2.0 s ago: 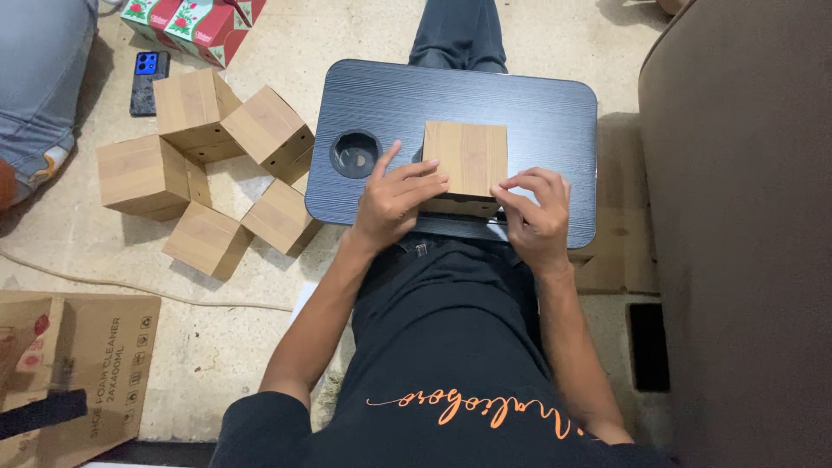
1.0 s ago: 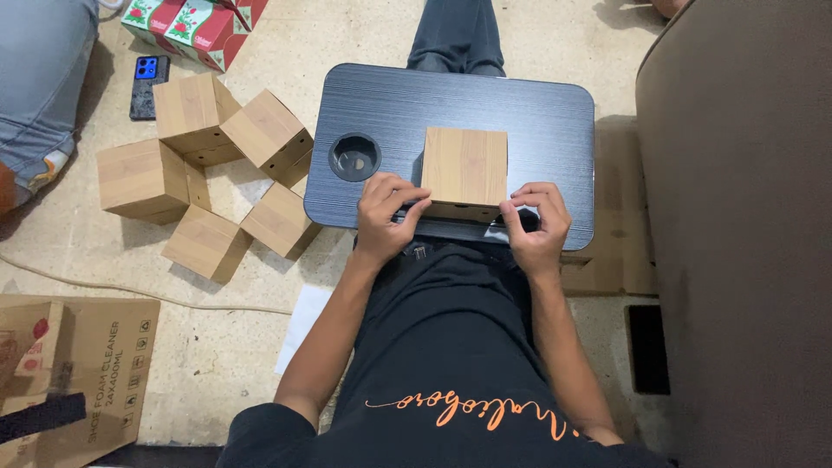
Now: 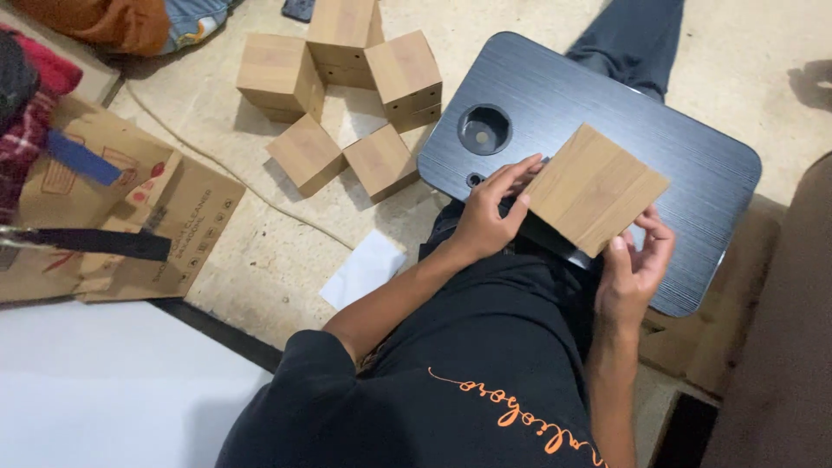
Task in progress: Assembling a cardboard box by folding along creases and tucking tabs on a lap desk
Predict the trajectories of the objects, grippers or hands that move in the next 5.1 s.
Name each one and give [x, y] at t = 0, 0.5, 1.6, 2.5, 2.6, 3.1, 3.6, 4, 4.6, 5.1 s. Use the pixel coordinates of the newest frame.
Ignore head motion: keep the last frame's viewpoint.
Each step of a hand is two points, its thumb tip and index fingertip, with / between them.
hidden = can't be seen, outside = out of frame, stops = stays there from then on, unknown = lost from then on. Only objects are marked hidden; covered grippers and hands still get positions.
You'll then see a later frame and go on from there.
wood-patterned cardboard box: [594, 191] [557, 191] [293, 142] [302, 140] [303, 140] [305, 141] [293, 141] stops
wood-patterned cardboard box: [307, 155] [307, 155] [307, 155] [307, 155] [307, 155] [307, 155] [307, 155] [307, 155] [318, 173] [317, 176]
left hand: [530, 195]/[539, 155] [551, 259]/[528, 138] [301, 179]/[267, 95] [311, 174]/[277, 92] [311, 173]/[278, 90] [311, 174]/[281, 96] [309, 197]/[235, 137] [333, 191]/[291, 191] [317, 182]/[302, 187] [374, 205]/[339, 185]
right hand: [612, 237]/[640, 219] [538, 255]/[620, 199] [648, 250]/[694, 221] [646, 248]/[687, 220] stops

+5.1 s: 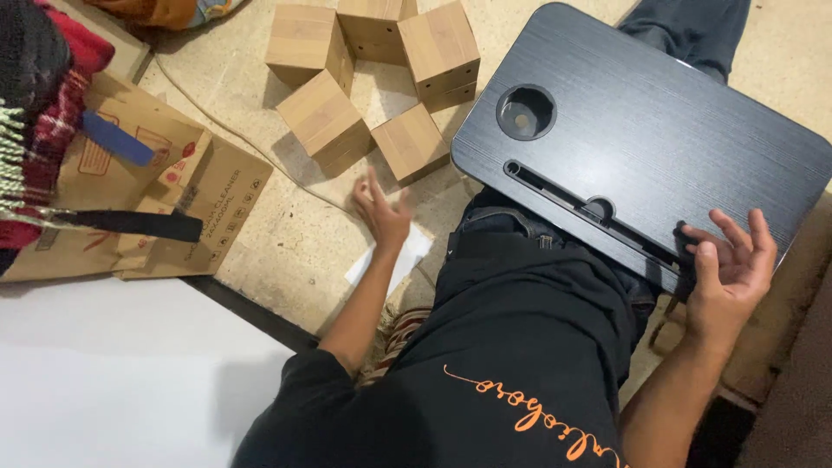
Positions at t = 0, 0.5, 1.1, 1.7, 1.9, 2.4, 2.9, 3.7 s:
left hand: [403, 184]/[367, 163] [419, 172]/[401, 154] [357, 168]/[316, 173] [307, 134]/[280, 145] [311, 129]/[292, 144] [303, 127]/[296, 133] [309, 128]/[299, 128] [310, 138]/[305, 132]
right hand: [709, 241]/[755, 212] [709, 241]/[752, 211] [705, 240]/[748, 212] [397, 152]/[391, 117] [342, 111]/[354, 91] [329, 116]/[337, 96] [345, 121]/[353, 109] [354, 123]/[360, 118]

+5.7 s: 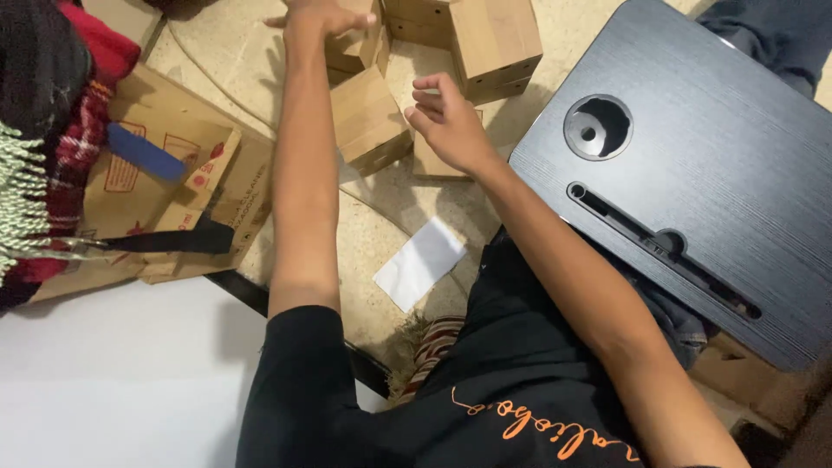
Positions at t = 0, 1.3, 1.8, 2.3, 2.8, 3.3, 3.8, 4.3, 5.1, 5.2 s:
wood-patterned cardboard box: [443, 148] [443, 148] [443, 148] [443, 148] [443, 148] [443, 148] [443, 148] [443, 148] [448, 131] [447, 132]
left hand: [378, 15]/[329, 7] [353, 115]/[295, 45] [381, 164]/[365, 110] [392, 172]/[307, 135] [380, 162]/[356, 157] [393, 153]/[345, 155] [398, 146]/[349, 151] [397, 146]/[349, 154] [426, 178]/[397, 171] [440, 180]/[408, 172]
right hand: [407, 110]/[414, 91] [440, 129]/[445, 122] [429, 161]/[434, 150] [427, 180]/[431, 171] [425, 150]/[422, 106] [413, 153]/[402, 95] [405, 150]/[398, 94] [403, 154]/[399, 95] [430, 142]/[444, 104] [428, 148]/[464, 105]

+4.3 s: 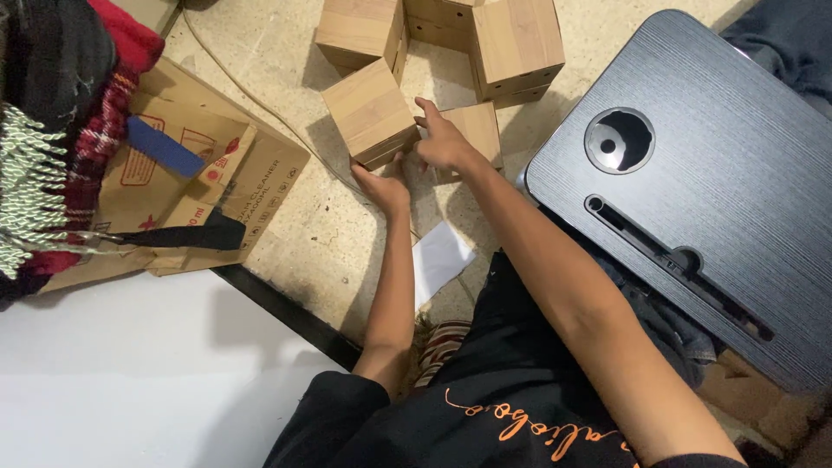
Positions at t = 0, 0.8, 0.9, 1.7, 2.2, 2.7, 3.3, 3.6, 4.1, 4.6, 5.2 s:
left hand: [407, 149]/[359, 154] [434, 182]/[406, 174] [449, 186]/[417, 176] [466, 189]/[434, 166] [465, 191]/[435, 165] [505, 220]/[487, 190] [477, 221]/[472, 224] [407, 198]/[370, 191] [405, 186]/[373, 172] [411, 192]/[383, 176] [483, 219]/[490, 181]
right hand: [414, 158]/[413, 99] [441, 147]/[457, 110] [439, 154]/[477, 112] [452, 151]/[487, 120] [451, 151]/[487, 120] [571, 276]/[551, 227] [738, 378]/[759, 369] [740, 381]/[782, 386] [725, 374]/[773, 383] [731, 377]/[775, 383] [709, 375]/[769, 388]

